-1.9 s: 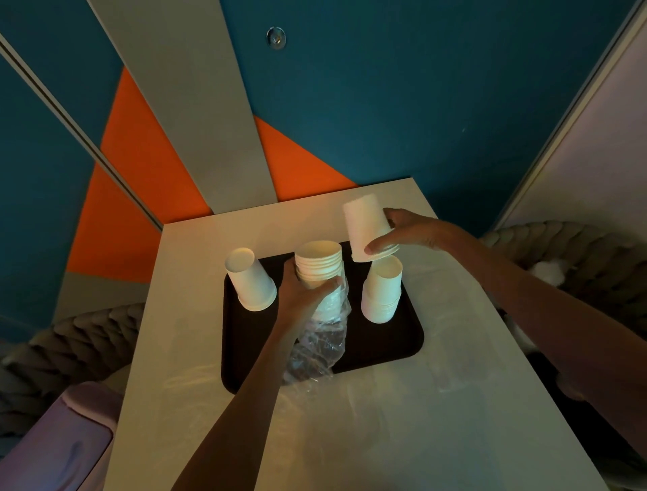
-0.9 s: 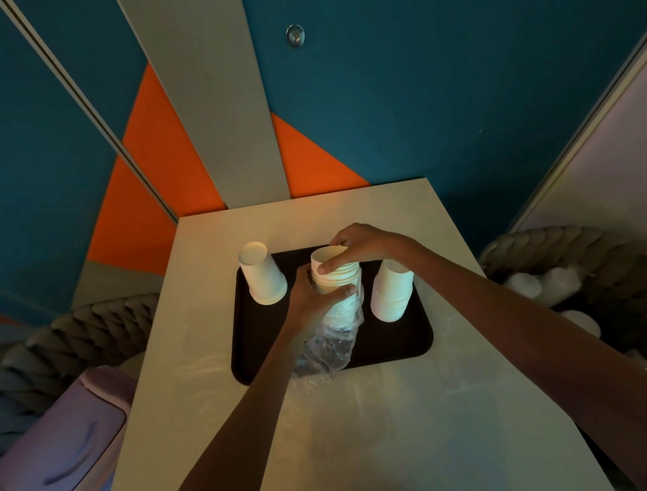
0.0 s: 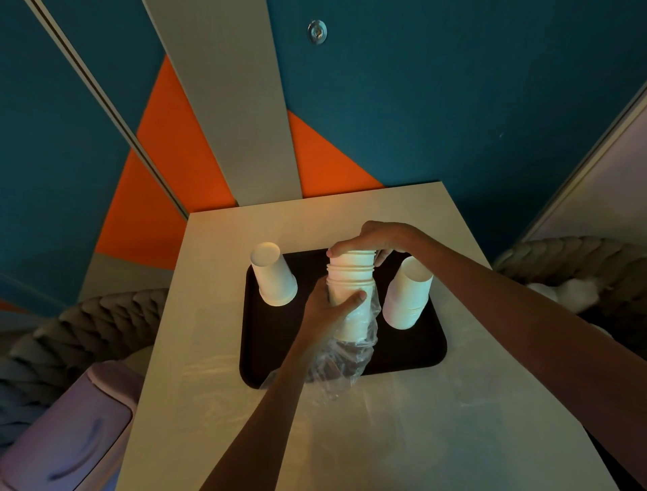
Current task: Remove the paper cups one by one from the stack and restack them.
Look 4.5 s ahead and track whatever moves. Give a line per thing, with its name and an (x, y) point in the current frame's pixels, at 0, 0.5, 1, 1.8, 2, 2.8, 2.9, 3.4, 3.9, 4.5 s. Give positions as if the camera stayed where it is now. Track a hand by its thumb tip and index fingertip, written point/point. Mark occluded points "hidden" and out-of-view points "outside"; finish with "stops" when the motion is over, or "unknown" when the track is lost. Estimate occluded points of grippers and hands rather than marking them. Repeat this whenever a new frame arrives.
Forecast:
white paper cups: (352, 261) (349, 253) (398, 227) (414, 282) (414, 282) (414, 282) (414, 282) (414, 282) hidden hidden
white paper cups: hidden (339, 280) (335, 262) (350, 272) (351, 273) (358, 266) (358, 262) (386, 232) (416, 259) (417, 282)
white paper cups: (353, 318) (340, 317) (341, 301) (351, 315) (353, 316) (349, 314) (343, 310) (342, 279) (343, 288) (351, 288)
clear plastic bag: (343, 354) (331, 352) (332, 341) (336, 352) (336, 350) (333, 355) (329, 355) (331, 339) (332, 346) (334, 347)
left hand: (368, 292)/(344, 280) (358, 298)/(328, 276) (353, 281)/(321, 258) (363, 293)/(337, 265) (362, 291)/(339, 267) (367, 303)/(335, 273) (363, 299)/(329, 271) (361, 278)/(329, 250) (362, 289)/(329, 259) (365, 287)/(334, 259)
right hand: (328, 252)/(350, 251) (344, 232)/(356, 238) (393, 252)/(402, 219) (341, 261)/(347, 242) (331, 270)/(345, 262) (344, 245)/(360, 251) (353, 242)/(362, 243) (387, 257)/(389, 228) (404, 288)/(420, 242) (342, 268)/(350, 250)

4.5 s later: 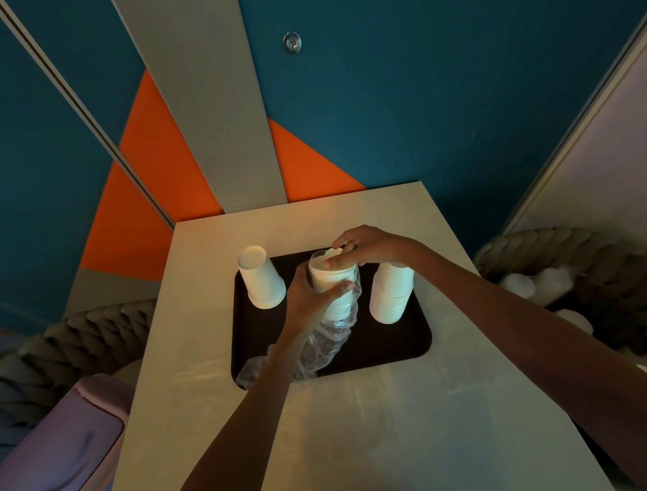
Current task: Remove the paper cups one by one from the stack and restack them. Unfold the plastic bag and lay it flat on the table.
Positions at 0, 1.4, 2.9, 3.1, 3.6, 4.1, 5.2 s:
white paper cups: (334, 282) (347, 267) (399, 246) (397, 251) (397, 267) stops
clear plastic bag: (321, 342) (324, 337) (319, 322) (318, 321) (319, 324) (297, 306) (294, 275)
left hand: (348, 282)/(318, 258) (355, 291)/(332, 258) (320, 260)/(310, 251) (317, 261)/(310, 253) (319, 262)/(309, 254) (290, 230)/(286, 244) (266, 257)/(263, 282)
right hand: (325, 265)/(332, 248) (357, 276)/(345, 250) (380, 252)/(396, 201) (382, 257)/(392, 217) (358, 237)/(376, 203) (319, 254)/(324, 252) (318, 217)/(313, 220)

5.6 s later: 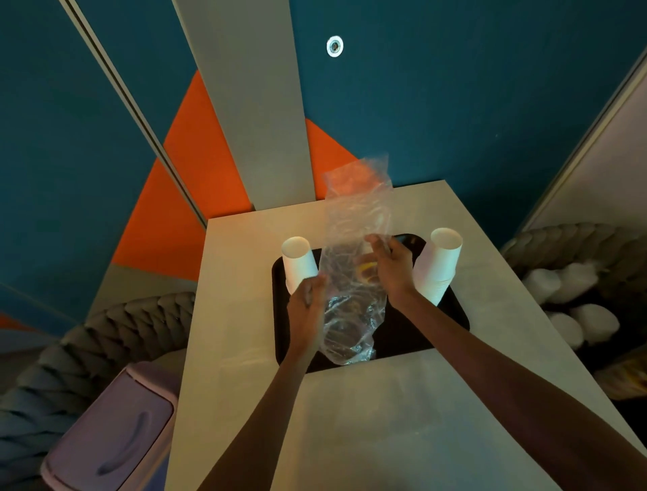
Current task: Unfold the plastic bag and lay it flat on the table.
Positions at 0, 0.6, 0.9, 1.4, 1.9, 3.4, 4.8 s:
clear plastic bag: (354, 265) (350, 313) (346, 346) (366, 363) (368, 377) (324, 327) (361, 370)
left hand: (328, 272)/(332, 282) (317, 295)/(327, 312) (330, 349)/(334, 361) (340, 357)/(348, 380) (346, 400)/(345, 413) (314, 275)/(303, 260) (247, 280)/(250, 293)
right hand: (371, 235)/(364, 240) (357, 289)/(349, 297) (348, 307)/(349, 329) (381, 363)/(382, 364) (389, 392)/(394, 396) (328, 268)/(315, 259) (390, 311)/(397, 330)

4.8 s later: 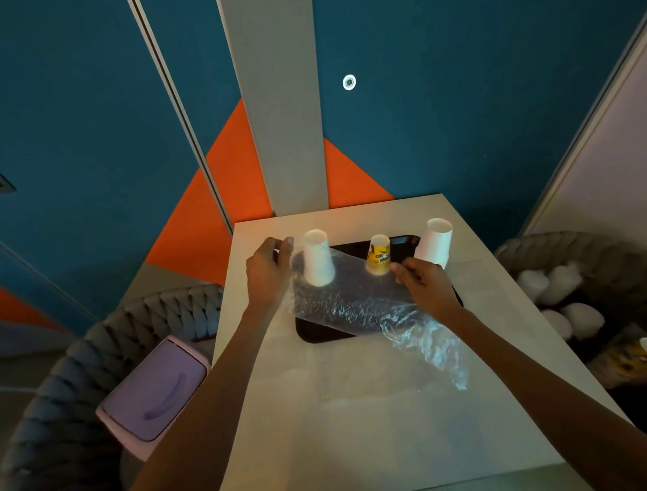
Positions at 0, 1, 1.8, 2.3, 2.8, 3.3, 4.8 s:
clear plastic bag: (372, 309) (379, 348) (363, 380) (360, 386) (365, 389) (365, 386) (373, 385)
left hand: (288, 237)/(288, 251) (283, 344)/(279, 349) (261, 393)/(255, 393) (293, 391)/(290, 373) (304, 397)/(290, 374) (327, 382)/(319, 363) (410, 373)/(398, 353)
right hand: (394, 266)/(399, 281) (391, 302)/(404, 300) (305, 381)/(311, 371) (307, 384)/(309, 371) (330, 393)/(334, 369) (368, 384)/(371, 361) (441, 367)/(437, 346)

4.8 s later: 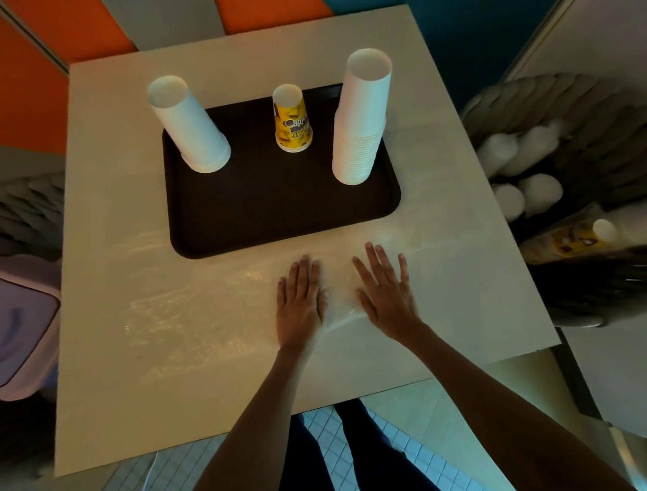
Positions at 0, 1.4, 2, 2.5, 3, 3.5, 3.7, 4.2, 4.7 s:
clear plastic bag: (268, 312) (268, 312) (271, 305) (271, 305) (268, 304) (267, 298) (248, 260) stops
left hand: (321, 287)/(311, 261) (325, 286)/(311, 262) (324, 287)/(312, 262) (325, 286)/(311, 262) (326, 286)/(313, 263) (328, 286)/(312, 262) (327, 287)/(313, 263) (332, 282)/(318, 258) (338, 280)/(320, 251)
right hand: (357, 280)/(358, 252) (416, 258)/(420, 260) (389, 223)/(387, 245) (400, 236)/(390, 235) (417, 276)/(424, 258) (441, 293)/(444, 283) (421, 259)/(419, 249) (347, 282)/(347, 256) (362, 267)/(363, 250)

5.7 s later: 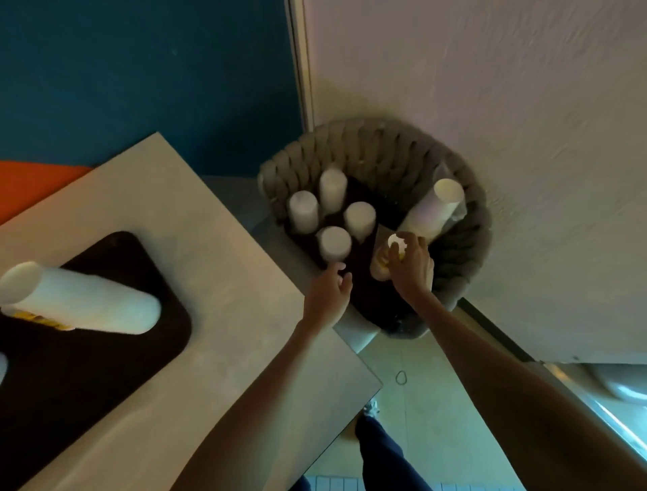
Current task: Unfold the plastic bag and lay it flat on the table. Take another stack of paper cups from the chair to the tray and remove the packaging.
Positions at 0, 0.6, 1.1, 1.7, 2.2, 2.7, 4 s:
wrapped stack of yellow printed cups: (388, 255) (390, 251) (369, 272) (362, 261) (338, 242) (214, 314) outside
left hand: (348, 274)/(343, 267) (379, 239)/(378, 245) (363, 255)/(343, 253) (361, 243)/(339, 234) (289, 225)/(303, 251) (157, 328)/(202, 329) outside
right hand: (395, 242)/(401, 237) (406, 232)/(400, 238) (388, 257)/(396, 260) (377, 238)/(379, 260) (340, 218)/(371, 206) (166, 344)/(215, 260) outside

